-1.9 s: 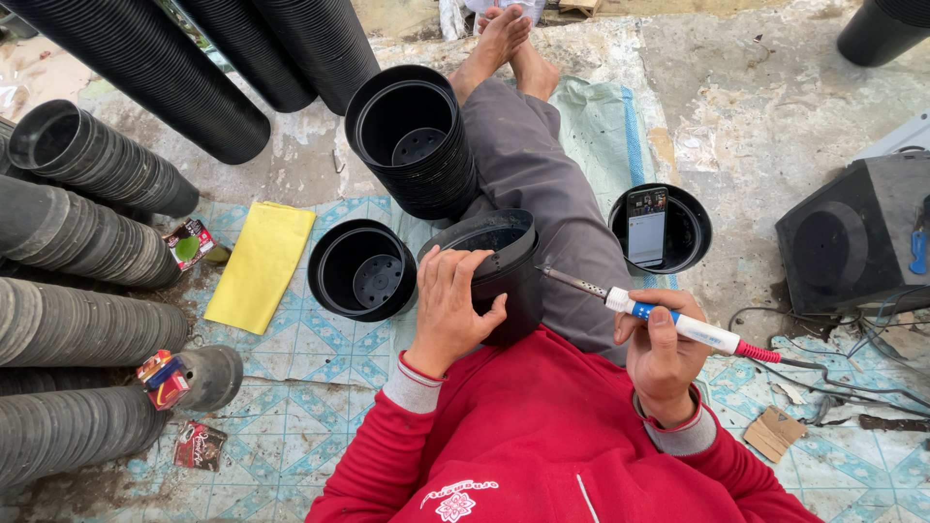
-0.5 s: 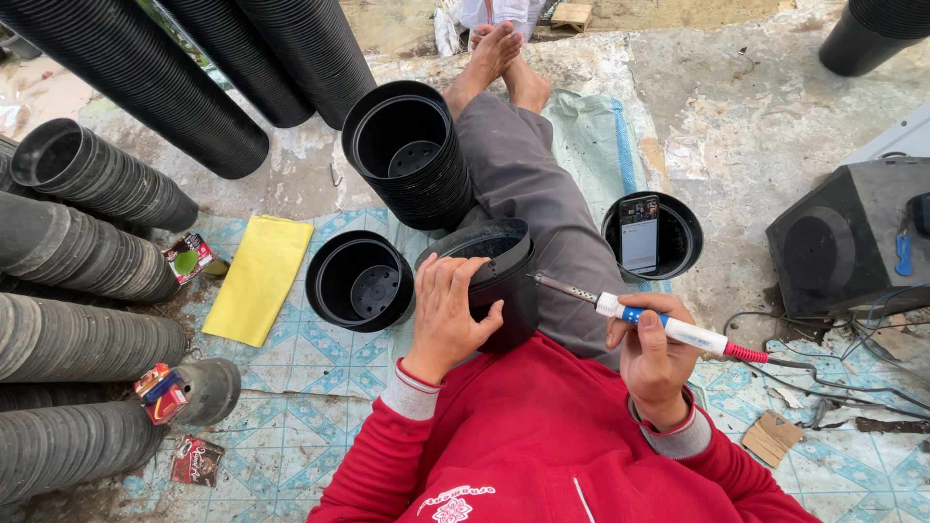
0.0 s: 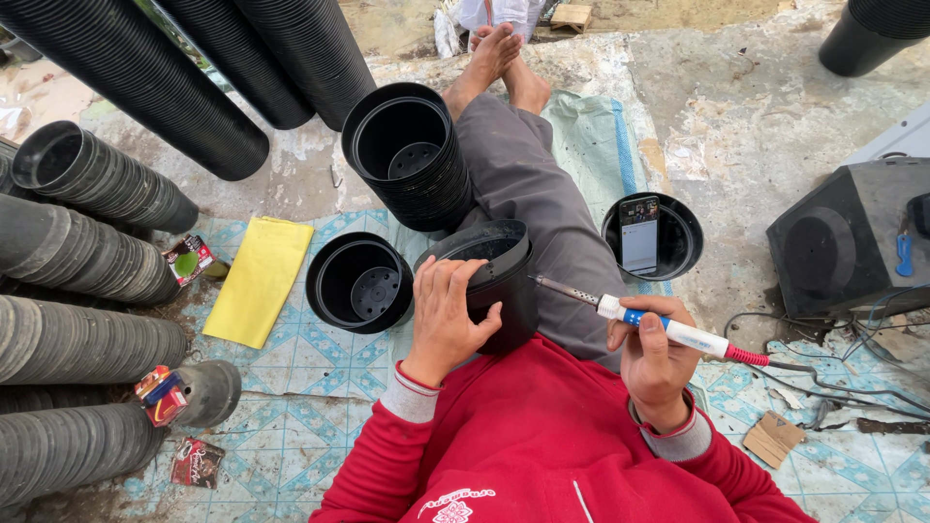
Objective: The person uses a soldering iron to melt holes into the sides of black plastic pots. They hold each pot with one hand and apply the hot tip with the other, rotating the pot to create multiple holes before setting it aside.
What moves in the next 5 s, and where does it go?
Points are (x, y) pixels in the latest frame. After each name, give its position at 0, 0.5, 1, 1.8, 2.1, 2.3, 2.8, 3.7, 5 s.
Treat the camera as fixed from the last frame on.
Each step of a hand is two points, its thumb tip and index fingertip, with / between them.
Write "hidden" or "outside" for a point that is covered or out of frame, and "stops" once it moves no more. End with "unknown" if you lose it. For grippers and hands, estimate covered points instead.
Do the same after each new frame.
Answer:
white and blue soldering iron: (634, 315) (634, 316) (634, 317) (612, 329) (604, 331) (600, 330) (602, 331) (596, 324) (613, 252)
worn gray plastic pot: (475, 253) (475, 252) (470, 250) (476, 248) (479, 247) (478, 246) (479, 248) (479, 250) (537, 284)
black plastic pot: (494, 302) (494, 303) (491, 300) (496, 296) (497, 295) (497, 295) (498, 296) (497, 299) (537, 345)
left hand: (496, 303)/(479, 259) (496, 303)/(479, 260) (490, 297)/(473, 255) (489, 300)/(481, 245) (493, 297)/(486, 246) (491, 296)/(486, 245) (492, 296)/(485, 245) (491, 299)/(489, 252) (513, 351)/(497, 268)
right hand: (651, 318)/(630, 305) (651, 320)/(630, 306) (652, 318)/(631, 304) (609, 322)/(600, 310) (601, 322)/(592, 312) (598, 323)/(590, 313) (599, 323)/(591, 312) (579, 311)/(572, 306) (621, 242)/(607, 238)

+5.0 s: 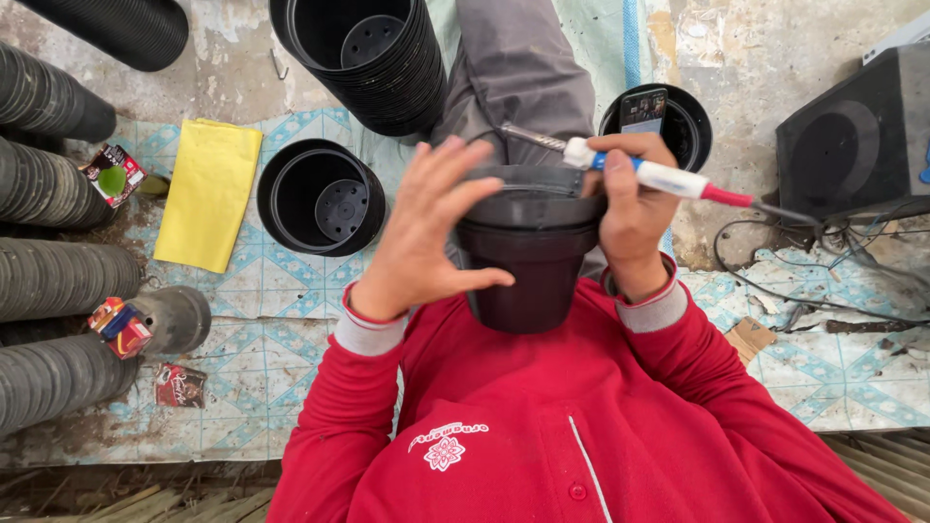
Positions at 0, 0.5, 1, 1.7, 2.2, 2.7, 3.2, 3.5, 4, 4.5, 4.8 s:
white and blue soldering iron: (613, 161) (628, 263) (603, 264) (604, 261) (595, 257) (715, 177) (630, 111) (609, 146) (621, 231) (587, 243) (587, 243)
worn gray plastic pot: (526, 200) (476, 159) (479, 161) (481, 166) (482, 168) (500, 179) (519, 167) (507, 182) (456, 143) stops
black plastic pot: (525, 269) (491, 217) (494, 219) (494, 222) (495, 226) (516, 252) (516, 242) (512, 254) (474, 203) stops
left hand: (498, 276)/(481, 185) (492, 220)/(482, 155) (491, 218)/(481, 156) (497, 227)/(493, 171) (499, 232)/(496, 176) (459, 254)/(450, 182) (477, 282)/(445, 161) (498, 262)/(498, 190) (474, 207)/(466, 143) stops
right hand: (624, 148)/(607, 143) (625, 255)/(621, 238) (596, 257)/(591, 242) (591, 246)/(586, 239) (579, 242)/(576, 235) (716, 179)/(703, 158) (636, 108)/(625, 94) (609, 141)/(602, 126) (616, 226)/(611, 205) (580, 236)/(573, 223) (579, 235)/(572, 223)

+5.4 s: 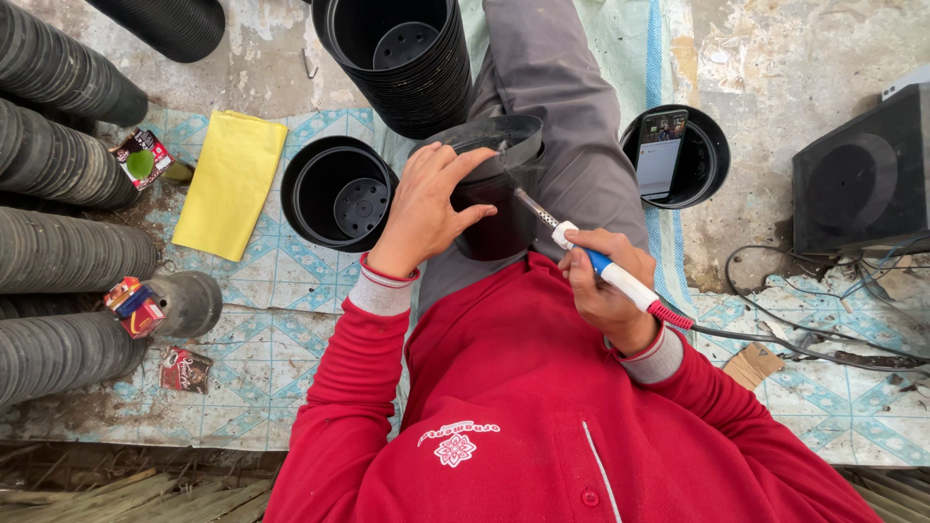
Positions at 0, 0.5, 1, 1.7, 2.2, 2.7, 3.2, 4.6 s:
white and blue soldering iron: (591, 256) (575, 255) (575, 250) (736, 273) (731, 261) (724, 258) (720, 259) (689, 235)
worn gray plastic pot: (480, 150) (481, 152) (482, 150) (175, 33) outside (280, 161) (335, 182) (321, 188)
black plastic pot: (491, 206) (490, 209) (492, 208) (285, 49) (386, 17) stops
left hand: (493, 210)/(490, 152) (485, 211)/(484, 156) (493, 211)/(490, 156) (201, 117)/(163, 64) (349, 21)/outside (327, 220)/(326, 200) (389, 228)/(376, 220) (382, 217)/(366, 215)
right hand: (577, 244)/(575, 235) (557, 243)/(558, 233) (560, 238)/(561, 229) (744, 271)/(723, 255) (743, 260)/(722, 247) (734, 256)/(709, 245) (728, 253)/(705, 242) (701, 228)/(680, 225)

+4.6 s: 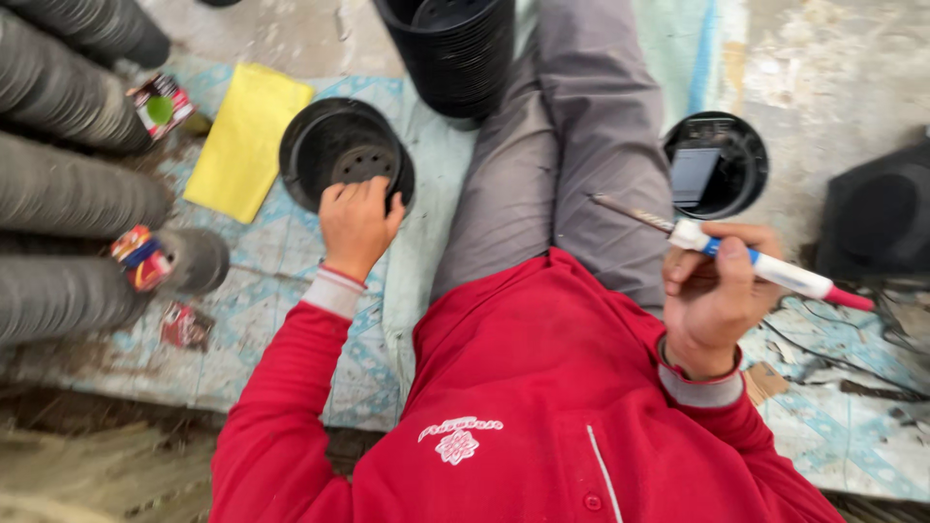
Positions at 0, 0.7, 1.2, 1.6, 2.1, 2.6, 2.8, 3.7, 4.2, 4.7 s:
white and blue soldering iron: (721, 250) (702, 255) (722, 273) (702, 267) (732, 288) (666, 287) (660, 284) (641, 280) (625, 280) (623, 271)
worn gray plastic pot: (341, 157) (318, 150) (418, 161) (524, 173) (553, 155) (543, 145) (547, 148) (543, 147) stops
black plastic pot: (357, 169) (362, 164) (520, 216) (595, 226) (619, 204) (618, 195) (622, 195) (613, 197) (624, 201) (609, 210)
left hand: (401, 194)/(385, 191) (375, 180)/(356, 189) (422, 207)/(409, 211) (544, 250)/(530, 192) (542, 223)/(548, 160) (538, 214)/(555, 141) (538, 211)/(555, 143) (539, 212)/(556, 152) stops
right hand: (735, 244)/(713, 239) (711, 243)/(687, 237) (720, 286)/(724, 245) (704, 271)/(707, 237) (737, 288)/(729, 265) (663, 278)/(657, 261) (654, 274)/(649, 259) (625, 259)/(628, 251) (605, 259)/(614, 250) (605, 250)/(610, 240)

